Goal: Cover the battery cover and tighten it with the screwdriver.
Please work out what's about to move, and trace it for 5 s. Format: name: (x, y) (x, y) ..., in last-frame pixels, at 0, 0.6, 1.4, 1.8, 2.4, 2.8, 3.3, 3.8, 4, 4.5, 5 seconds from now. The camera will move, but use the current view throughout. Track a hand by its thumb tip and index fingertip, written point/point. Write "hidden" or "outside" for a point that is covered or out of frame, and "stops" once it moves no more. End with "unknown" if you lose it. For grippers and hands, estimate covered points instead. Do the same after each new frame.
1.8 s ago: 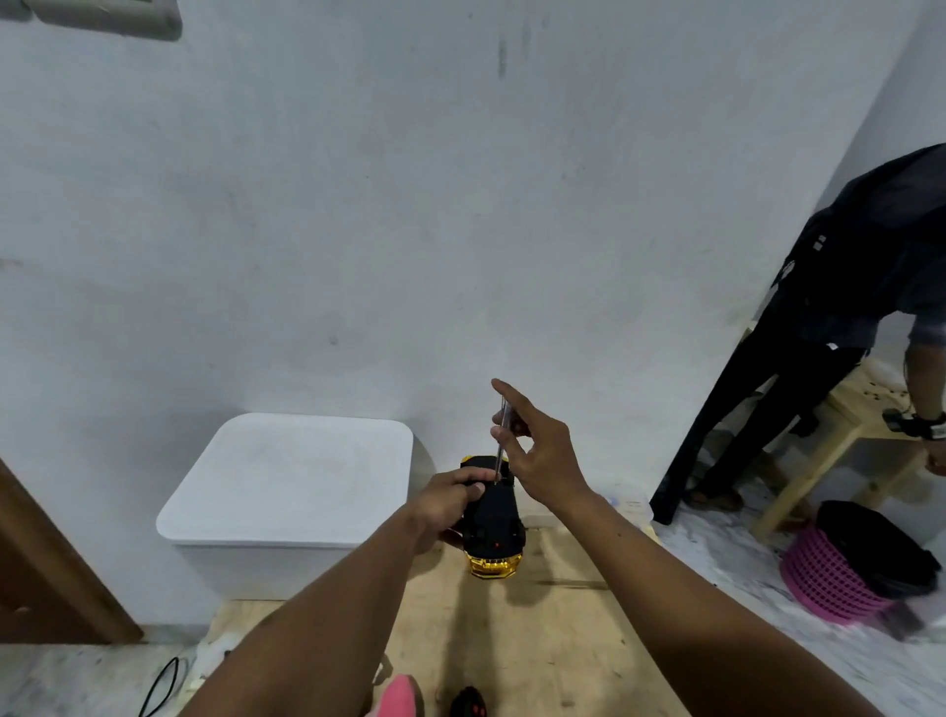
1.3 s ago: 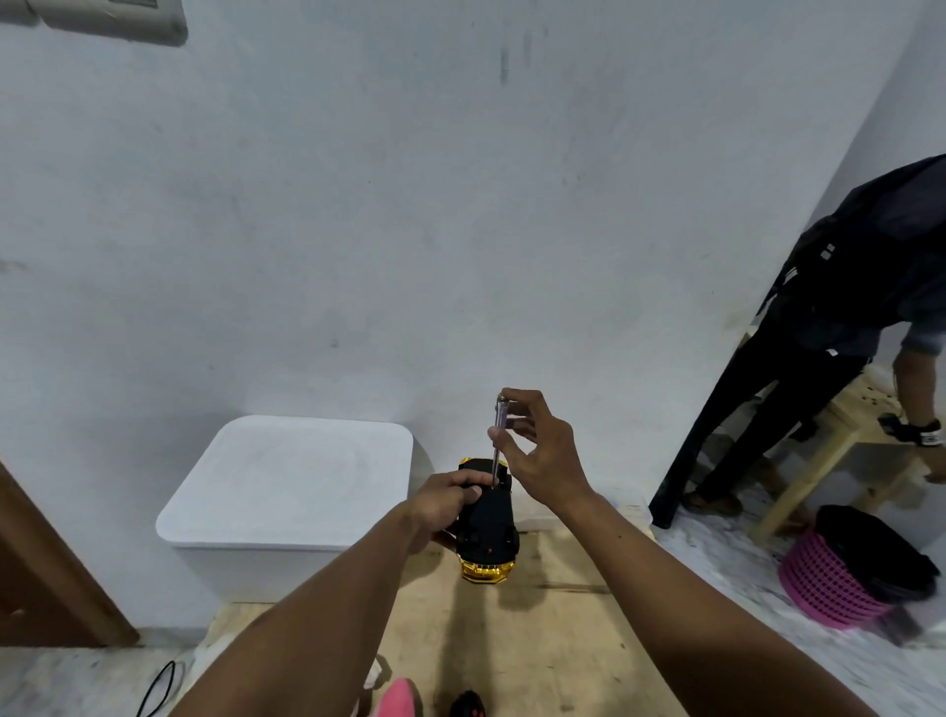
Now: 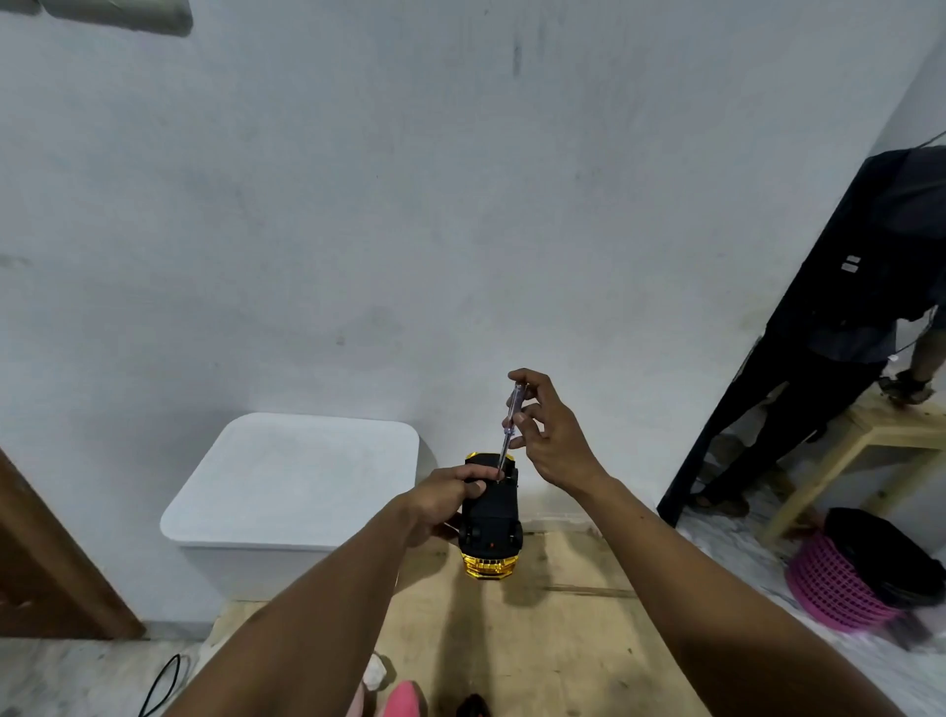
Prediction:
clear-handled screwdriver: (508, 429) (500, 431) (501, 434) (499, 443) (498, 444) (495, 444) (502, 447) (499, 441) (497, 442) (502, 437) (518, 450)
left hand: (480, 485)/(501, 477) (476, 486)/(497, 477) (475, 483)/(497, 474) (482, 490)/(502, 483) (471, 492)/(495, 483) (467, 492)/(491, 483) (470, 493)/(494, 485) (465, 489)/(489, 481) (467, 490)/(491, 482) (467, 486)/(491, 478) (484, 507)/(482, 497)
right hand: (528, 416)/(509, 377) (513, 421)/(492, 385) (498, 428)/(501, 389) (495, 429)/(490, 398) (497, 427)/(496, 400) (496, 430)/(495, 405) (500, 432)/(505, 405) (502, 429)/(500, 398) (494, 432)/(495, 398) (503, 433)/(504, 393) (520, 450)/(522, 410)

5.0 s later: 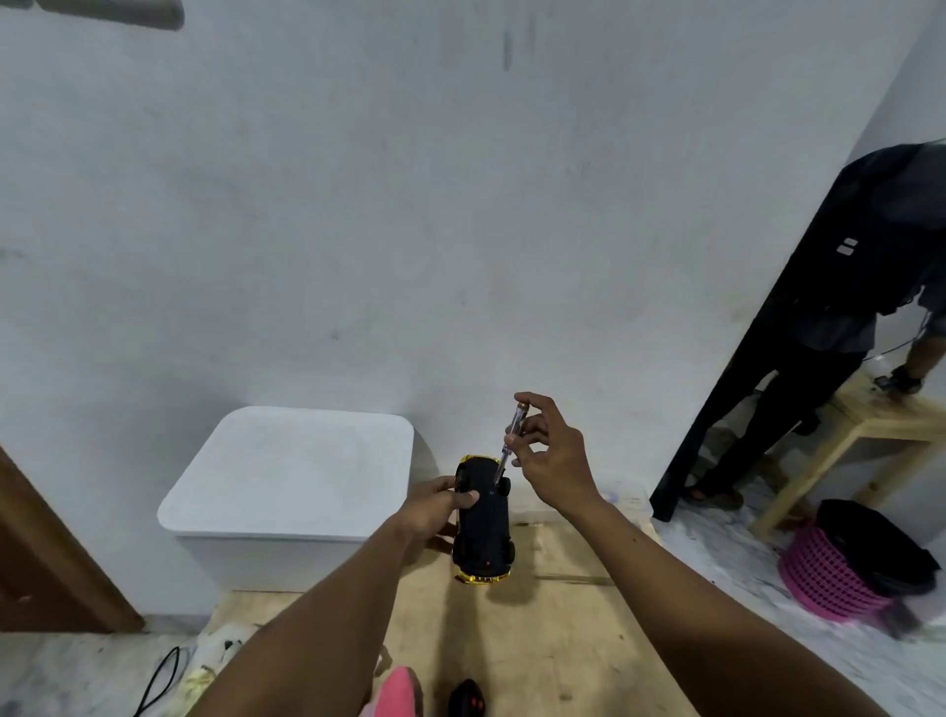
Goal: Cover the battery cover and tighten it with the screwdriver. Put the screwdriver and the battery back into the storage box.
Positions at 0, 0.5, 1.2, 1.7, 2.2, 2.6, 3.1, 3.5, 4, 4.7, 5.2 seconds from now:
gold toy car: (482, 519) (485, 522) (510, 535) (500, 578) (486, 609) (486, 619) stops
clear-handled screwdriver: (510, 441) (515, 445) (526, 460) (545, 481) (548, 506) (535, 512) (538, 504) (521, 499) (497, 499) stops
small clear plastic box with lid: hidden hidden hidden (457, 493) (457, 493) (457, 493) (457, 493) (457, 493) (457, 493) (460, 478) (464, 465)
left hand: (477, 497)/(475, 488) (492, 482)/(491, 483) (518, 521)/(506, 486) (493, 553)/(485, 538) (478, 580)/(471, 570) (466, 594)/(466, 586) (481, 535)/(471, 535) (453, 505)/(452, 489) (435, 495)/(434, 482) (438, 489)/(440, 477) (441, 470)/(445, 455)
right hand: (512, 441)/(514, 401) (518, 435)/(523, 394) (526, 455)/(532, 421) (547, 473)/(556, 439) (551, 495)/(563, 464) (537, 502)/(550, 471) (535, 488)/(540, 463) (513, 508)/(507, 496) (478, 516)/(473, 491) (491, 522)/(482, 498) (491, 503)/(484, 490)

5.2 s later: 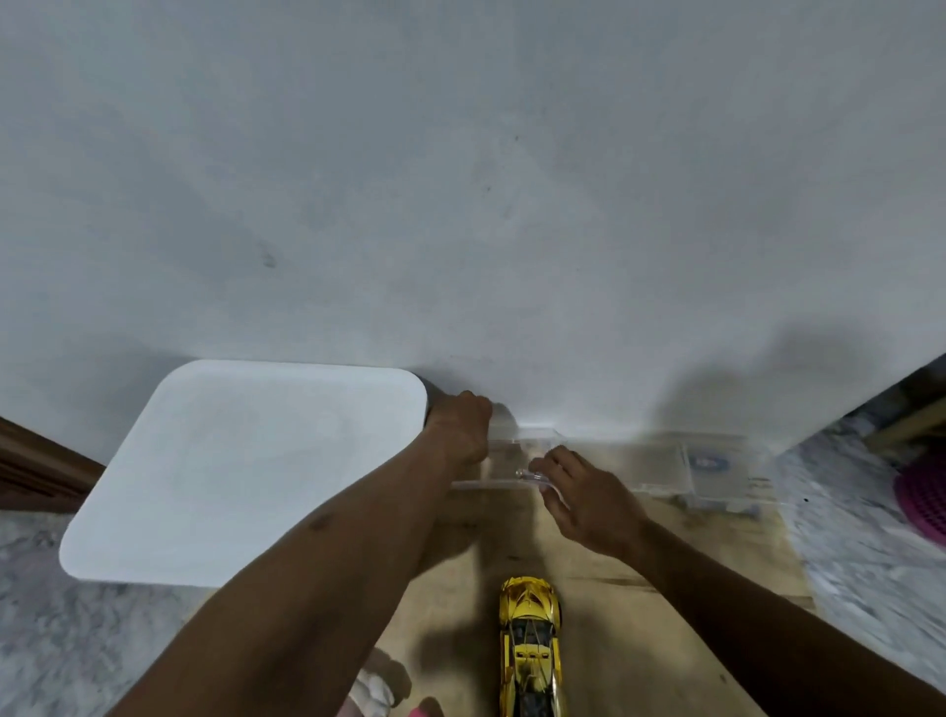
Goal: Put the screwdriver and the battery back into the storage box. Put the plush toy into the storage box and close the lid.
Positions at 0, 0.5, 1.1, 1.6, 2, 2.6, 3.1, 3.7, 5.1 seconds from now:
white storage box lid: (248, 470) (248, 470) (248, 470) (248, 470) (248, 470) (248, 470) (270, 475) (280, 469) outside
left hand: (471, 438)/(477, 411) (475, 442)/(478, 419) (468, 458)/(472, 443) (465, 477)/(466, 462) (519, 482)/(508, 446) (201, 430)/(199, 411) (131, 449)/(129, 454) (110, 451)/(115, 444) outside
right hand: (542, 489)/(532, 466) (493, 472)/(469, 455) (529, 492)/(512, 462) (531, 497)/(516, 470) (550, 482)/(541, 455) (405, 460)/(422, 447) (384, 452)/(411, 442) (423, 437)/(457, 419) outside

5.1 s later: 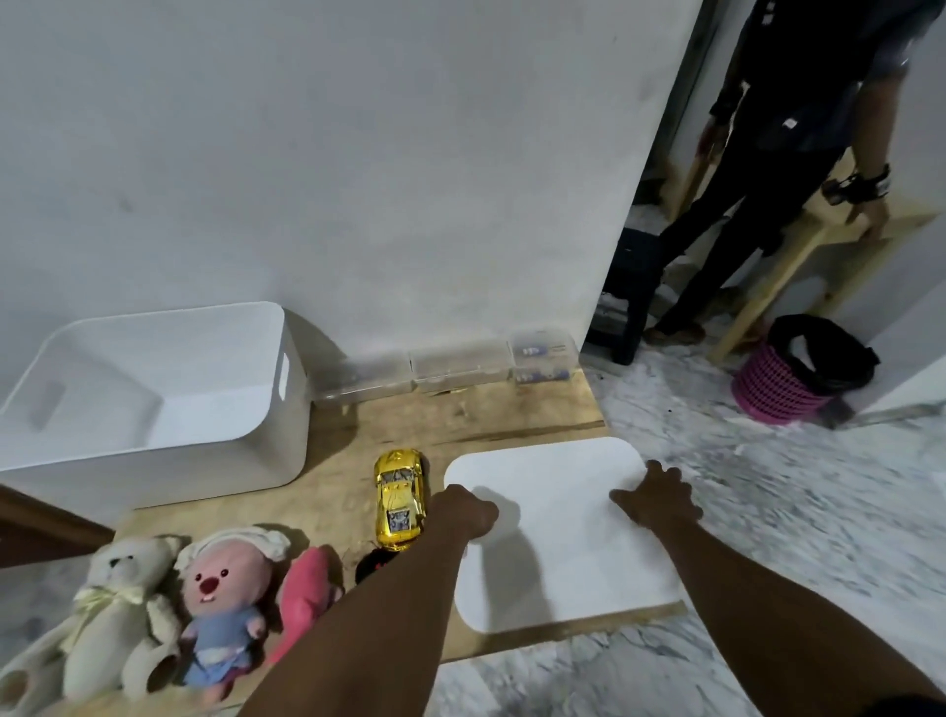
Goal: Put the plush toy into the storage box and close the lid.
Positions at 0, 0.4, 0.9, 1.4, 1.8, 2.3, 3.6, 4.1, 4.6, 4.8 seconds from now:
white teddy bear: (106, 621) (106, 621) (148, 618) (155, 607) outside (56, 377) (96, 438) stops
pink plush doll in blue dress: (226, 609) (226, 609) (227, 611) (222, 609) (39, 514) (158, 375) (226, 415) stops
bright pink plush fish: (303, 597) (303, 597) (303, 597) (303, 597) (303, 597) (303, 597) (303, 597) (323, 593) (243, 524) (152, 426)
black remote control: (372, 565) (372, 565) (372, 565) (372, 565) (372, 565) (372, 565) (372, 565) (367, 595) (291, 513) (226, 422)
left hand: (486, 513)/(465, 520) (403, 476)/(384, 493) (114, 576)/(95, 564) (126, 593)/(77, 547) outside (52, 343)/(31, 319) (259, 496)/(269, 493) (326, 598)/(305, 567) (223, 544)/(222, 488) (137, 436)/(121, 380)
right hand: (613, 491)/(651, 472) (442, 470)/(439, 460) (163, 604)/(213, 530) (149, 608)/(200, 531) outside (85, 367)/(120, 305) (297, 502)/(302, 500) (341, 596)/(373, 577) (280, 530)/(296, 476) (227, 440)/(235, 387)

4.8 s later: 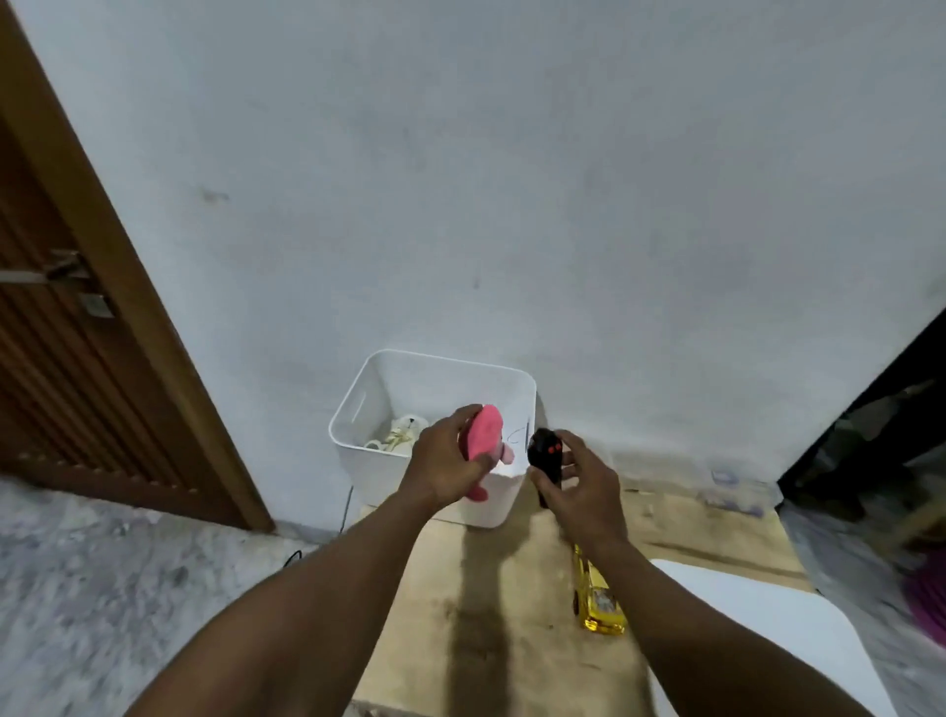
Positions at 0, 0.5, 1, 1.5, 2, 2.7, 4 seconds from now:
white storage box lid: (769, 650) (769, 650) (769, 650) (769, 650) (779, 673) (822, 551) (436, 403)
bright pink plush fish: (485, 448) (410, 405) (418, 441) (418, 441) (418, 441) (418, 441) hidden
black remote control: (545, 463) (467, 414) (450, 456) hidden hidden hidden hidden
left hand: (502, 455)/(495, 411) (416, 400)/(417, 389) (422, 407)/(414, 389) (652, 499)/(656, 505) (700, 618)/(641, 576) (674, 484)/(664, 457) (357, 381)/(365, 361)
right hand: (532, 477)/(547, 437) (455, 416)/(478, 393) (472, 398)/(477, 391) (762, 517)/(753, 506) (852, 671)/(870, 657) (909, 531)/(911, 546) (530, 395)/(538, 396)

